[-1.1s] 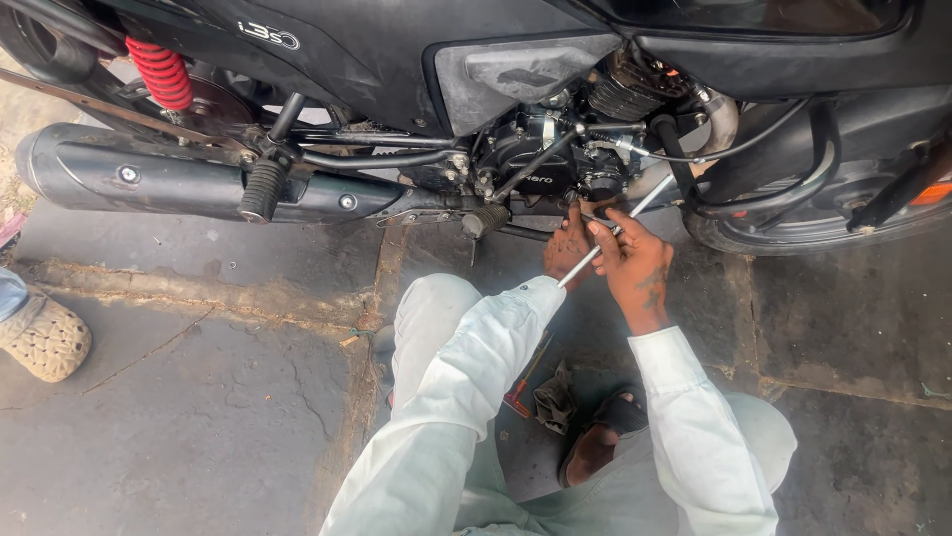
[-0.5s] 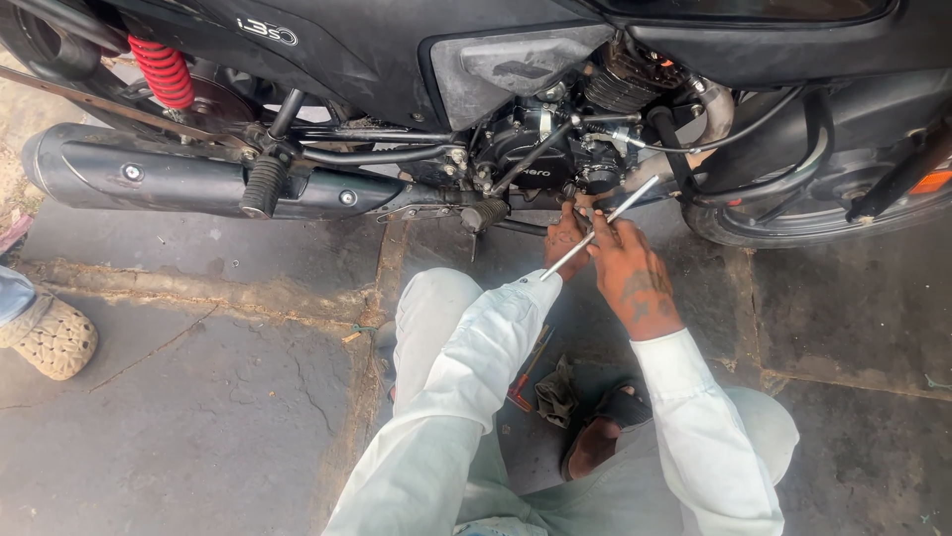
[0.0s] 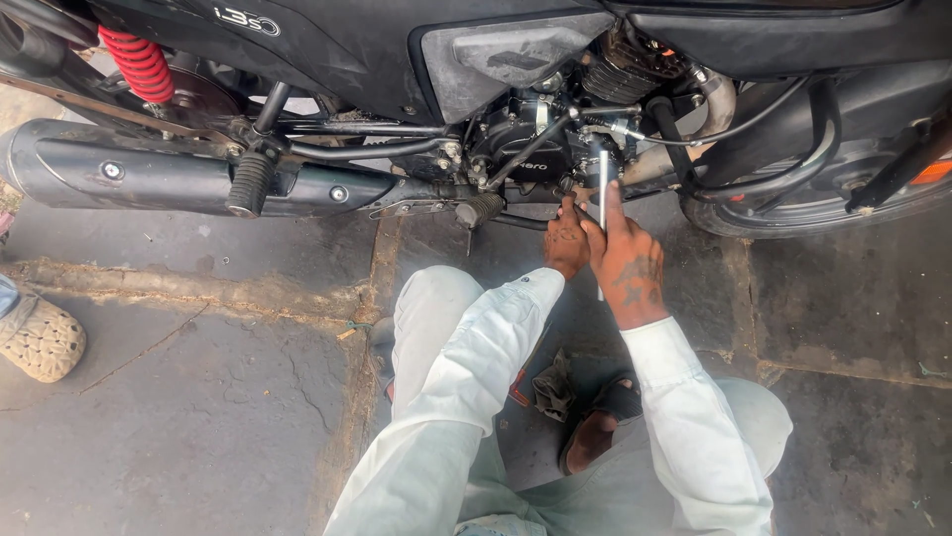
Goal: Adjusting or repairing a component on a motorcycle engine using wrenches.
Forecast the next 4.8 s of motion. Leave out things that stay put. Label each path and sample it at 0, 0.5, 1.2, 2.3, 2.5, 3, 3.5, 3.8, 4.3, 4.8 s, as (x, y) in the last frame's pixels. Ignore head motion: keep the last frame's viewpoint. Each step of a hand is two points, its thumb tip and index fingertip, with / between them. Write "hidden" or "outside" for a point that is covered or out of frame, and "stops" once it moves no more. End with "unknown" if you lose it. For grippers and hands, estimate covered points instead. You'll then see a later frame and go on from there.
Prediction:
left hand: (588, 223)/(573, 194) (579, 213)/(569, 193) (581, 208)/(568, 195) (582, 220)/(566, 190) (578, 215)/(571, 189) (575, 203)/(570, 190) (583, 219)/(569, 187) (587, 210)/(580, 188) stops
right hand: (586, 224)/(609, 193) (615, 236)/(596, 211) (607, 243)/(588, 212) (584, 217)/(605, 215) (582, 219)/(610, 181) (610, 239)/(587, 206) (582, 222)/(599, 201) (589, 214)/(631, 166) (597, 232)/(599, 200) (587, 221)/(609, 202)

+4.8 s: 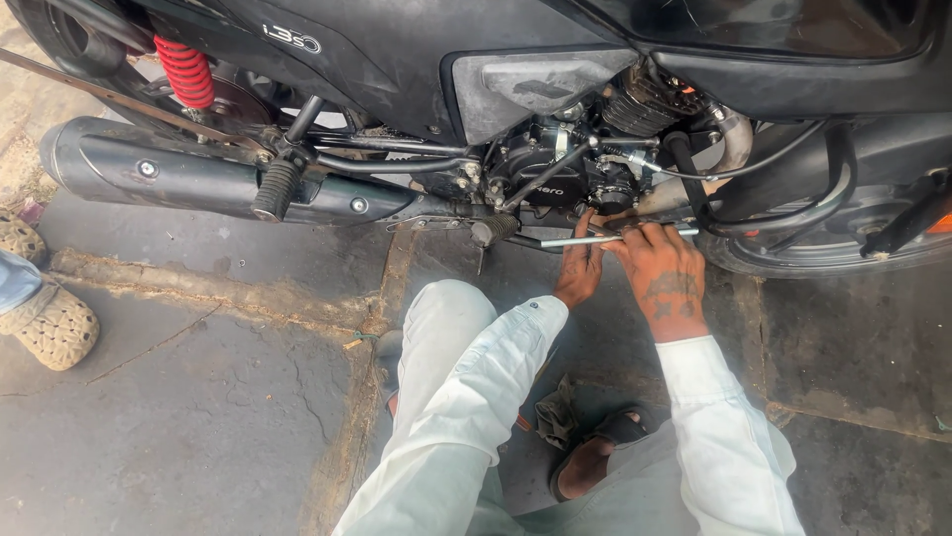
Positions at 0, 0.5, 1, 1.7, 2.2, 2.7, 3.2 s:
silver T-handle socket wrench: (616, 238) (617, 234) (624, 234) (634, 228) (633, 236) (632, 241) (647, 245)
left hand: (601, 238)/(589, 209) (603, 234)/(587, 208) (594, 227)/(581, 200) (648, 236)/(631, 195) (645, 240)/(623, 193) (644, 255)/(628, 201) (654, 248)/(613, 190)
right hand: (607, 248)/(630, 231) (601, 238)/(632, 238) (610, 233)/(625, 219) (627, 257)/(613, 259) (619, 265)/(625, 225) (617, 248)/(611, 240) (630, 283)/(626, 211)

